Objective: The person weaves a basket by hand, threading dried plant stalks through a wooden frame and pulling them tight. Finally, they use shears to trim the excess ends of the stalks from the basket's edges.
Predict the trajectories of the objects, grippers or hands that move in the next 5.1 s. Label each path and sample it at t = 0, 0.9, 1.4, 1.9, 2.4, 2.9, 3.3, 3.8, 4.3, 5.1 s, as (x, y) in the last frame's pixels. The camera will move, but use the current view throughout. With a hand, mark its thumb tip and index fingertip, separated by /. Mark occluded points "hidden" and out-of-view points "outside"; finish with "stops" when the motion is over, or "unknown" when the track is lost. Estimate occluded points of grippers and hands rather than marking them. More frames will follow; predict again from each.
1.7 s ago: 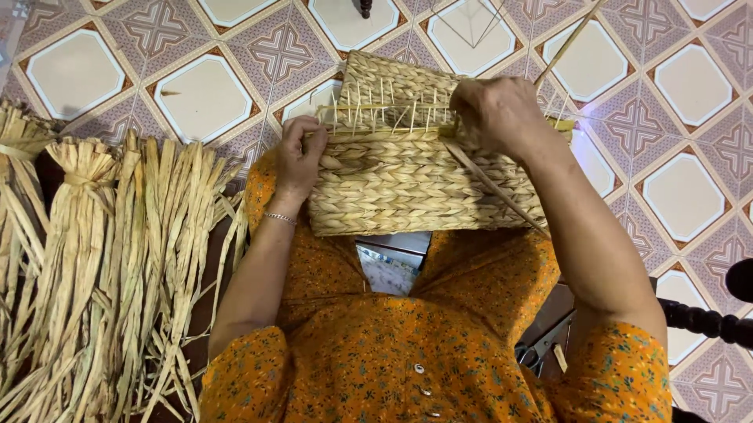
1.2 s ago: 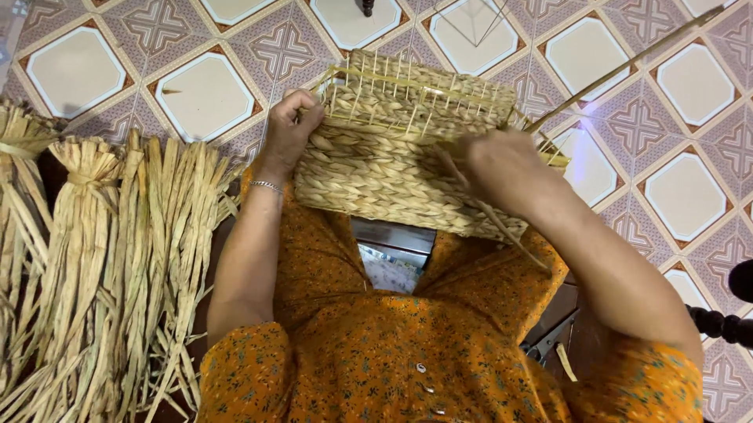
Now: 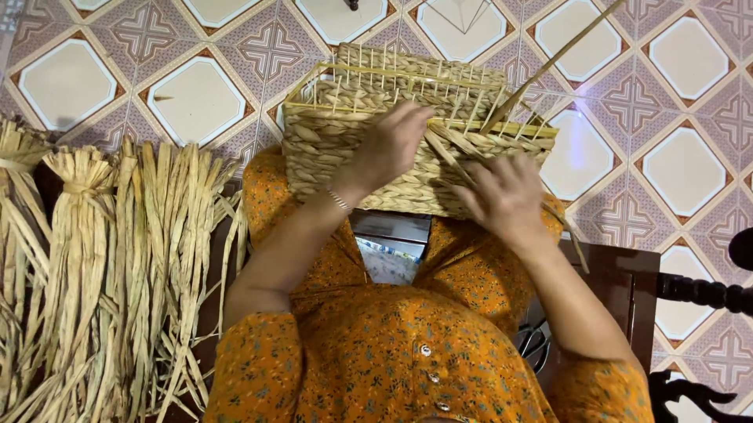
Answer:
woven rectangular basket: (414, 139) (401, 143) (401, 145) (429, 129) (426, 133) (421, 132) (418, 147) (401, 141) (412, 145) (414, 141)
dried plant stalk: hidden hidden hidden hidden (254, 212) (256, 206) (247, 179) (476, 186) (499, 186) (543, 181)
thin dried plant stalk: (482, 159) (523, 154) (529, 153) (506, 108) (511, 113) (500, 111) (512, 133) (525, 157) (538, 155) (565, 146)
left hand: (424, 126)/(432, 118) (444, 139)/(440, 137) (427, 120)/(445, 92) (372, 133)/(375, 117) (239, 236)/(238, 235) (254, 216)/(236, 213) (246, 202)/(241, 197) (410, 192)/(403, 178) (443, 127)/(442, 121) (444, 149)/(438, 148)
right hand: (457, 187)/(476, 167) (464, 132)/(491, 135) (497, 149)/(533, 152) (545, 129)/(561, 134) (543, 133)/(560, 137) (531, 125)/(555, 105) (529, 133)/(559, 125) (548, 149)/(526, 141) outside (454, 132)/(470, 136)

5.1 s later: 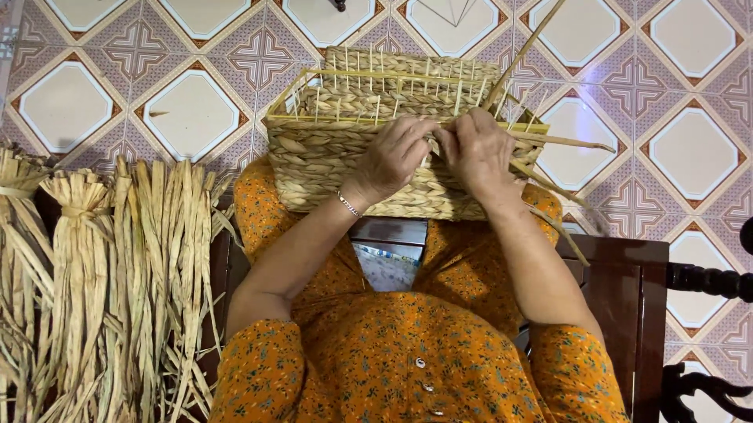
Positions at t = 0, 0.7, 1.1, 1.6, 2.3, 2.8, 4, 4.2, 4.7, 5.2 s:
woven rectangular basket: (400, 139) (400, 138) (398, 138) (394, 136) (394, 137) (389, 136) stops
dried plant stalk: (529, 174) (476, 161) (529, 148) (484, 181) (485, 187) (474, 161) (483, 128) (487, 138) (491, 187) (490, 186)
long dried plant stalk: (524, 49) (524, 49) (524, 49) (524, 49) (524, 49) (524, 49) (551, 198) (506, 156) (519, 236) (537, 164)
left hand: (430, 146)/(423, 144) (440, 118)/(441, 120) (450, 159)/(455, 142) (461, 147)/(444, 129) (444, 116)/(443, 115) (440, 119)/(445, 128) (449, 146)/(466, 120) (455, 141)/(458, 124) (448, 119)/(447, 125) (442, 110)/(460, 115)
right hand: (439, 128)/(456, 131) (473, 168)/(483, 162) (481, 118)/(493, 121) (491, 111)/(496, 116) (466, 144)/(490, 145) (468, 179)/(489, 170) (500, 110)/(504, 133) (501, 125)/(506, 139) (476, 149)/(497, 156) (506, 146)/(518, 144)

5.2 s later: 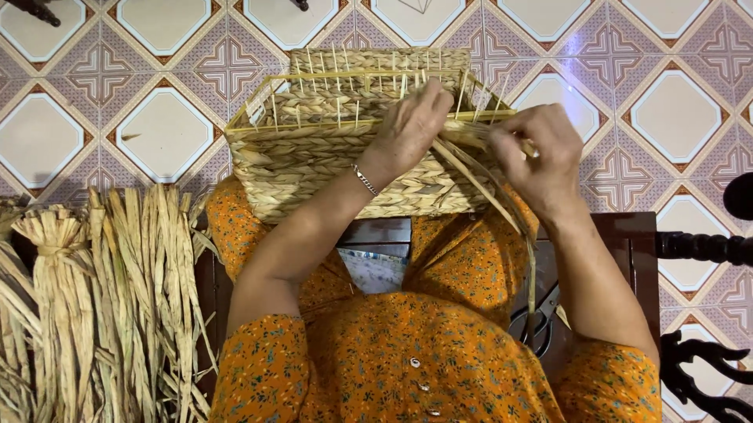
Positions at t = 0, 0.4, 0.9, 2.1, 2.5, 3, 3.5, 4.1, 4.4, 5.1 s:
dried plant stalk: (480, 174) (463, 163) hidden hidden hidden hidden hidden (479, 165) (493, 123) (499, 177)
left hand: (422, 103)/(440, 106) (428, 106)/(435, 116) (452, 123)/(449, 119) (448, 114)/(453, 95) (447, 160)/(461, 143) (451, 143)/(450, 135) (448, 112)/(450, 97) (450, 120)/(459, 121) (454, 160)/(477, 131) (461, 142)/(454, 142)
right hand: (487, 133)/(499, 129) (461, 172)/(476, 155) (467, 173)/(462, 170) (484, 165)/(486, 149) (483, 128)/(493, 119) (473, 133)/(494, 119) (469, 146)/(487, 148) (488, 178)/(505, 166) (488, 133)/(507, 133) (481, 129)/(509, 123)

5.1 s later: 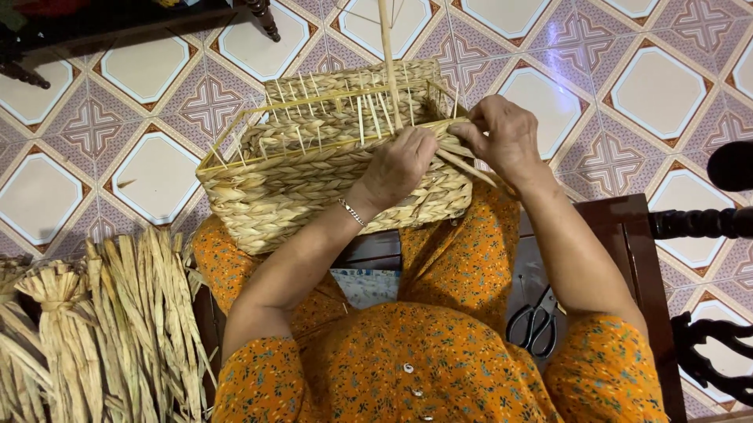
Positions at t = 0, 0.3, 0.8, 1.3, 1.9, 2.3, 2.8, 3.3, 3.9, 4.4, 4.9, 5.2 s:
woven rectangular basket: (341, 155) (341, 155) (334, 157) (337, 158) (338, 159) (333, 161) (340, 161) (334, 156) (329, 154) (326, 163) stops
dried plant stalk: (476, 173) (485, 176) (463, 156) (466, 125) (563, 151) (504, 140) (526, 132) (529, 126) (454, 81) (475, 110) (483, 131) (487, 123)
long dried plant stalk: hidden hidden hidden hidden hidden hidden (509, 168) (532, 189) (524, 194) (531, 206) (548, 210) (541, 210)
left hand: (434, 144)/(428, 144) (434, 118)/(431, 113) (432, 125)/(442, 129) (457, 161)/(446, 140) (449, 153)/(438, 153) (447, 120)/(441, 119) (448, 132)/(441, 128) (449, 140)/(454, 138) (422, 128)/(447, 120) (440, 132)/(437, 132) (442, 141)/(460, 136) (446, 141)/(450, 142)
right hand: (452, 128)/(479, 118) (466, 138)/(474, 147) (472, 170)/(483, 150) (474, 114)/(479, 114) (464, 132)/(487, 134) (481, 138)/(492, 137) (568, 188)/(569, 189) (594, 170)/(606, 136) (453, 160)/(455, 142) (456, 156)/(456, 149) (459, 156)/(459, 142) (468, 153)/(465, 146)

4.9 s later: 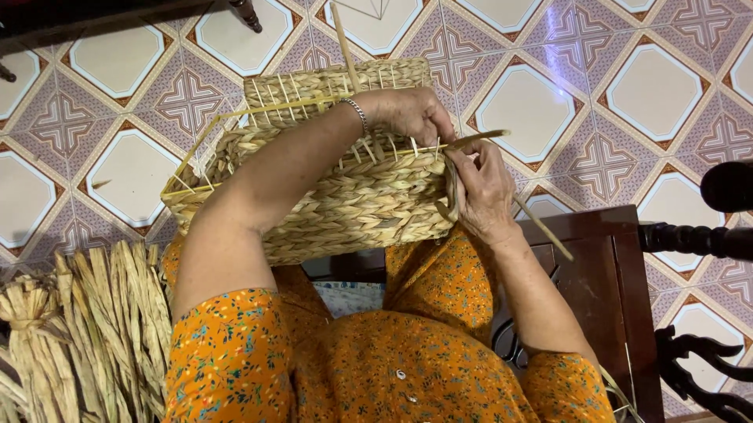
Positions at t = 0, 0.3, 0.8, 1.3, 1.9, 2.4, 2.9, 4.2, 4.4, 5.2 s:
woven rectangular basket: (318, 165) (317, 166) (320, 165) (319, 163) (320, 165) (322, 163) (330, 159) (396, 161) (408, 175) (397, 176)
dried plant stalk: (473, 139) (478, 131) (412, 119) hidden hidden hidden (375, 90) hidden hidden hidden
long dried plant stalk: (535, 220) (529, 219) (528, 227) (530, 225) (514, 228) (516, 225) (523, 213) (445, 274) (356, 310) (345, 333)
left hand: (433, 148)/(451, 143) (437, 147)/(441, 148) (376, 99)/(376, 84) (433, 141)/(422, 142) (424, 139)/(425, 136) (431, 105)/(420, 117) (462, 141)/(440, 145) (372, 111)/(353, 132) (329, 154)/(327, 162) (360, 146)/(330, 162)
right hand: (450, 163)/(449, 150) (458, 160)/(456, 154) (458, 169)/(462, 156) (461, 163)/(462, 155) (449, 167)/(459, 165) (455, 165)/(465, 159) (454, 176)/(466, 161) (503, 164)/(523, 137) (500, 206)/(533, 174) (462, 251)/(498, 229)

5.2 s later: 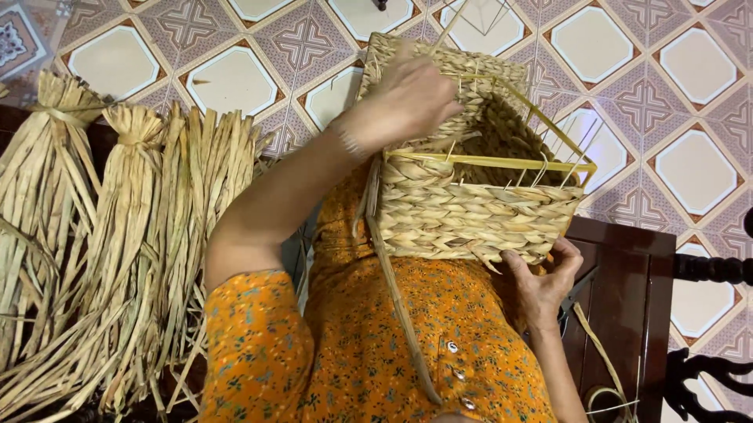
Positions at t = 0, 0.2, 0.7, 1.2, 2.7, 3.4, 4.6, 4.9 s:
woven rectangular basket: (471, 159) (476, 153) (478, 160) (486, 154) (481, 152) stops
dried plant stalk: hidden hidden hidden (416, 111) (418, 155) (426, 155) (422, 174) (442, 180)
left hand: (462, 113)/(426, 119) (490, 131)/(458, 125) unknown
right hand: (509, 252)/(555, 242) (512, 253)/(557, 242) (513, 252)/(559, 242) (497, 220)/(504, 212) (418, 182)/(426, 168) (421, 177)/(431, 165) (445, 207)/(449, 214) (513, 202)/(506, 224)

